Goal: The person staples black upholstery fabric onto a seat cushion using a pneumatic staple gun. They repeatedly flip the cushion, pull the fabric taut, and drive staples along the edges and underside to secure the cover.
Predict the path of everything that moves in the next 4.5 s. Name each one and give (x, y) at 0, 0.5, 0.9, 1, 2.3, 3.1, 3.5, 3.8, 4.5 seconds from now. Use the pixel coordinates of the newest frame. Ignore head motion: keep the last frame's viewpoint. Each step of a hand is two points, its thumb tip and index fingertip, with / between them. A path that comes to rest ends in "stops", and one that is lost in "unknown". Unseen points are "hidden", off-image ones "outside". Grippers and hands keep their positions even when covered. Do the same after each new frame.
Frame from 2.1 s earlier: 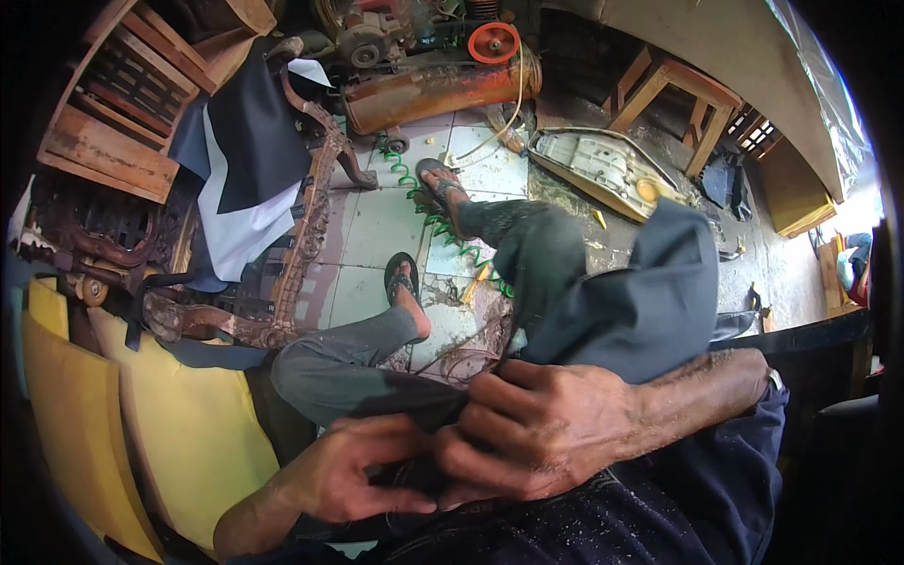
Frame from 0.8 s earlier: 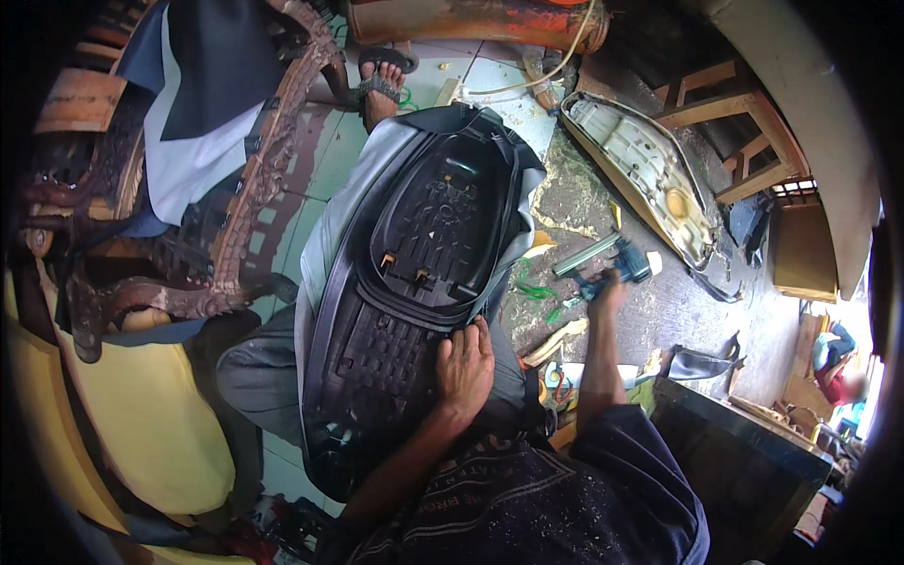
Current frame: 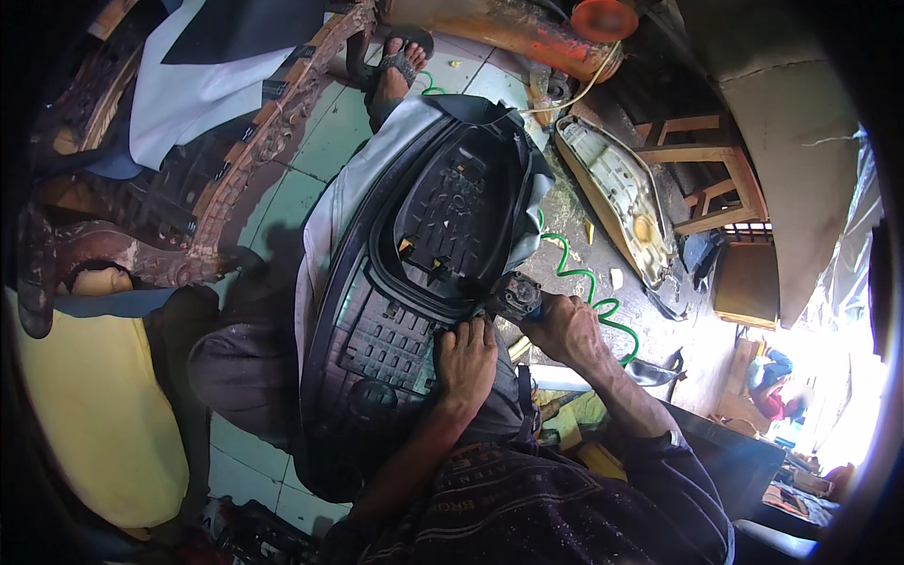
motorcycle seat with black cover: (410, 297) (410, 301) (411, 300) (409, 301) (449, 280) (395, 395) (449, 463) (454, 467) (415, 369)
left hand: (484, 340)/(480, 319) (486, 344)/(480, 325) (486, 358)/(479, 344) (488, 362)/(480, 349) (396, 327)/(381, 251) (441, 532)/(393, 454) outside/(437, 547) (402, 431)/(355, 390) (367, 302)/(315, 311)
right hand: (525, 321)/(535, 310) (522, 323)/(533, 316) (523, 335)/(531, 327) (522, 341)/(530, 333) (505, 275)/(484, 268) (622, 235)/(558, 234) (371, 449)/(382, 393) (429, 444)/(446, 390) (412, 322)/(426, 295)

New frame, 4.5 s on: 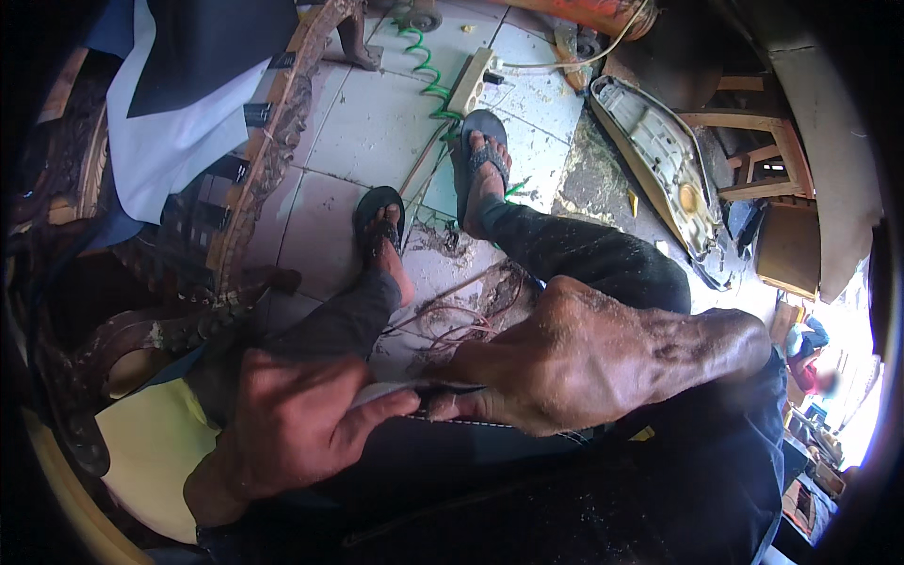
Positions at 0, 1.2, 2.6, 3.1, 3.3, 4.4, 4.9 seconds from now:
motorcycle seat with black cover: (459, 459) (482, 440) (432, 321) (430, 338) (449, 341) (452, 366) (415, 356)
left hand: (405, 394)/(353, 404) (535, 451)/(492, 403) (304, 292)/(320, 285) (301, 387)/(306, 354) (305, 364)/(318, 339) (397, 548)/(322, 455) (424, 430)/(362, 380)
right hand: (453, 416)/(466, 371) (458, 402)/(439, 393) (525, 371)/(541, 309) (493, 380)/(545, 309) (441, 437)/(475, 374) (449, 477)/(445, 450) (526, 313)/(510, 286)

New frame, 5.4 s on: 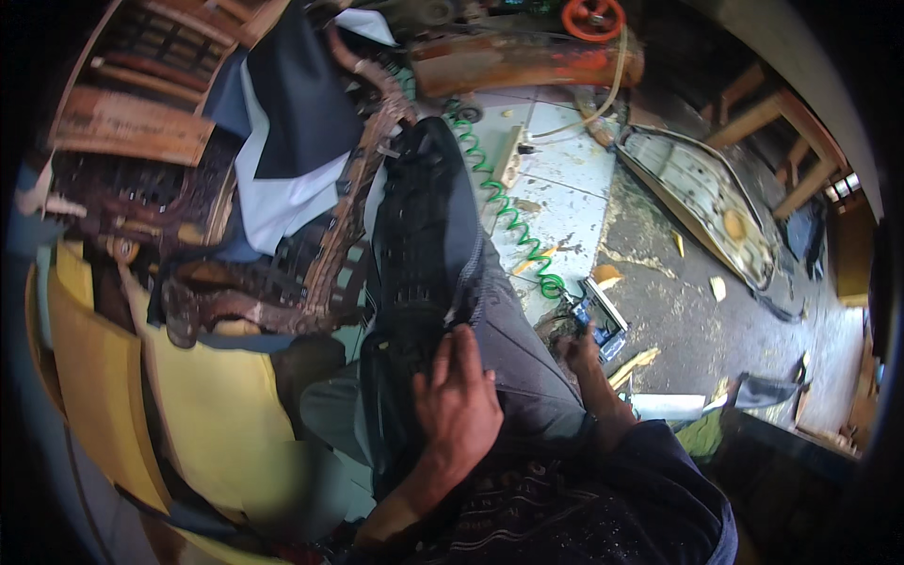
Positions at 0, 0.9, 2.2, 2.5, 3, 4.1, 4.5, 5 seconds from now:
motorcycle seat with black cover: (421, 304) (433, 340) (420, 333) (421, 325) (452, 346) (457, 346) (457, 315) (463, 318)
blue pneumatic staple gun: (597, 319) (574, 318) (555, 324) (559, 336) (539, 299) stops
left hand: (486, 373)/(461, 327) (516, 385)/(496, 348) (475, 268)/(447, 263) (463, 260)/(442, 258) (379, 354)/(399, 341) (435, 225)/(452, 247) (463, 163)/(478, 182) (463, 167)/(479, 196)
right hand: (589, 320)/(569, 330) (585, 346)/(590, 330) (566, 331)/(568, 304) (539, 350)/(541, 330) (555, 112)/(536, 102) (517, 159)/(503, 177) (496, 171)/(504, 181) (480, 178)/(482, 182)

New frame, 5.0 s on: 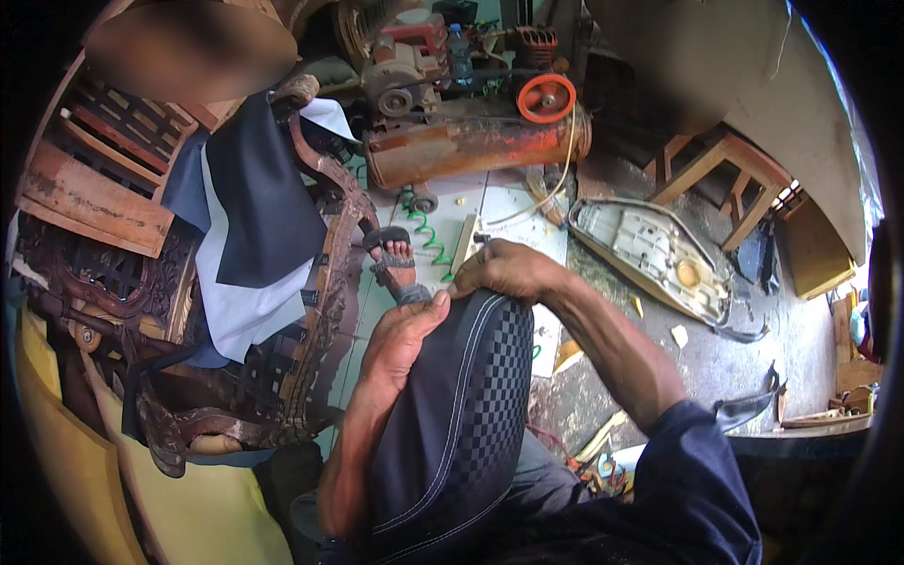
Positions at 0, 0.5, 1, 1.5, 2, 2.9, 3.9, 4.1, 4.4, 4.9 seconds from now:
motorcycle seat with black cover: (455, 431) (437, 444) (433, 448) (429, 443) (429, 441) (427, 461) (442, 461) (437, 463) (444, 467) (448, 472)
left hand: (441, 288)/(456, 313) (414, 325)/(427, 356) (395, 340)/(416, 344) (390, 359)/(410, 358) (380, 367)/(399, 365) (391, 412)/(383, 433) (392, 429)/(415, 447) (379, 436)/(382, 460) (389, 440)/(399, 457) (400, 474)/(400, 437)
right hand: (456, 293)/(455, 294) (418, 371)/(405, 327) (445, 291)/(445, 296) (425, 315)/(424, 294) (409, 292)/(413, 311) (406, 342)/(415, 332) (436, 350)/(452, 328) (437, 348)/(453, 328) (439, 350)/(454, 334) (411, 358)/(418, 332)

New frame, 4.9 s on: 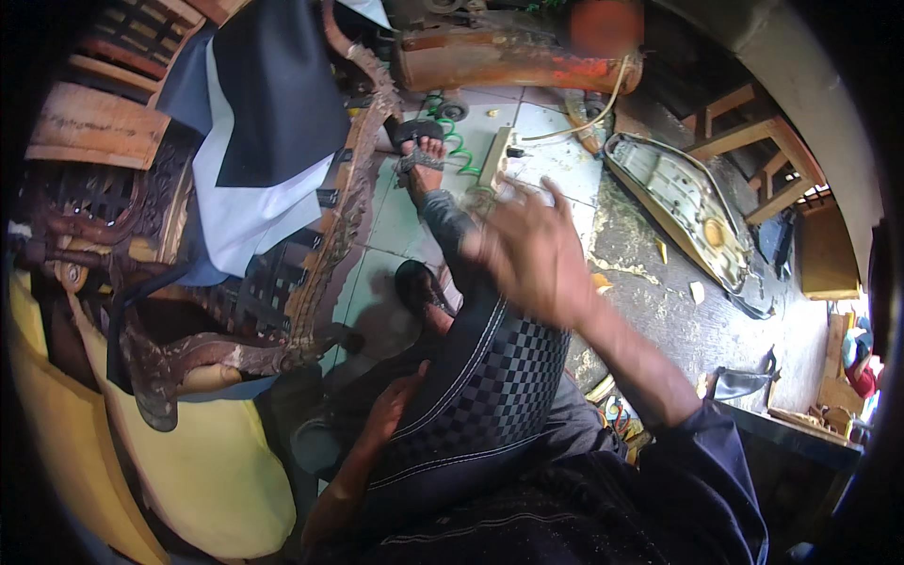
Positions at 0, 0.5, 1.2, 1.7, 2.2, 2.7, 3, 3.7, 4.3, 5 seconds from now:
motorcycle seat with black cover: (473, 403) (475, 391) (460, 386) (442, 392) (456, 387) (447, 388) (448, 389) (445, 391) (447, 402) (436, 329)
blue pneumatic staple gun: hidden hidden (535, 305) (547, 302) (575, 325) (546, 337) (550, 343) (555, 361) (549, 319) (586, 358)
left hand: (420, 403)/(423, 361) (425, 404)/(424, 366) (523, 362)/(507, 382) (533, 377)/(520, 393) (534, 363)/(524, 382) (534, 365)/(526, 381) (526, 380)/(520, 377) (520, 384)/(514, 375) (544, 401)/(526, 364) (467, 528)/(397, 293)
right hand: (461, 269)/(468, 240) (542, 408)/(557, 384) (521, 338)/(519, 332) (538, 343)/(532, 339) (584, 345)/(596, 329) (560, 355)/(573, 338) (562, 362)/(574, 348) (558, 386)/(578, 362) (552, 332)/(558, 303) (497, 356)/(461, 337)

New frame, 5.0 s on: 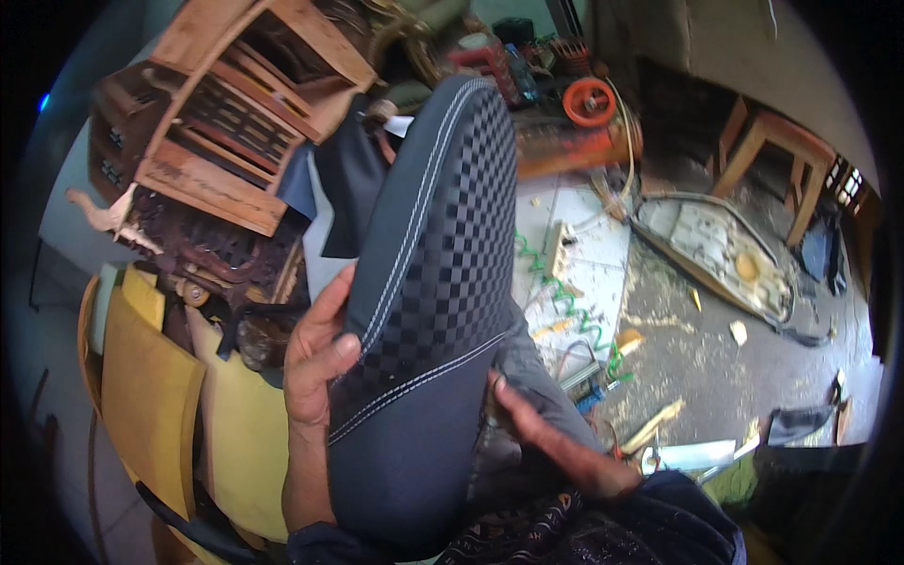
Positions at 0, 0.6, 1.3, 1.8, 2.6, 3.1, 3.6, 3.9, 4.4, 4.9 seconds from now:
motorcycle seat with black cover: (424, 325) (487, 430) (462, 445) (443, 412) (447, 411) (449, 428) (494, 484) (495, 369) (511, 352) (527, 347)
left hand: (358, 342)/(362, 263) (322, 430)/(359, 405) (361, 361)/(365, 372) (382, 355)/(385, 377) (405, 355)/(403, 374) (391, 377)/(391, 398) (351, 496)/(364, 493) (447, 466)/(445, 468) (534, 451)/(526, 463) (547, 452)/(539, 462)
right hand: (498, 377)/(481, 369) (621, 368)/(638, 348) (414, 376)/(445, 387) (403, 352)/(422, 365) (409, 357)/(425, 380) (584, 371)/(604, 367) (602, 369)/(620, 386) (547, 220)/(549, 215) (592, 395)/(595, 387) (595, 410)/(594, 401)

